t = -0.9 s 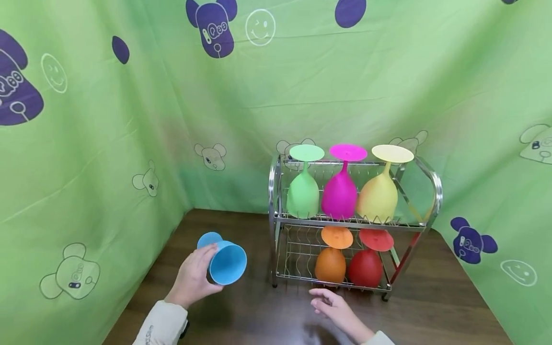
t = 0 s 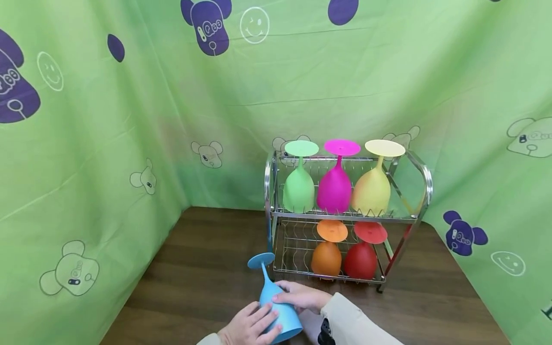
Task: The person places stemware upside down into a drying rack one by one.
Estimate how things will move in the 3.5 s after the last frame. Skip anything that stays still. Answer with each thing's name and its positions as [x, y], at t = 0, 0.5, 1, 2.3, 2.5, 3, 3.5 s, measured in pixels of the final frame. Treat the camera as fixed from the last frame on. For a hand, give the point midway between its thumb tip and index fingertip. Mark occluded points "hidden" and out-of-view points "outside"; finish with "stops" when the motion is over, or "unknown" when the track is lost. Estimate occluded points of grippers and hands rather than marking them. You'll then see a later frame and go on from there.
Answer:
blue plastic wine glass: [276, 303] [279, 294] [295, 293] [293, 249] stops
left hand: [292, 330] [297, 324] [277, 290] [286, 218] [286, 218] [287, 219] [289, 223]
right hand: [288, 290] [288, 285] [304, 282] [306, 247] [308, 244] [306, 246] [308, 249]

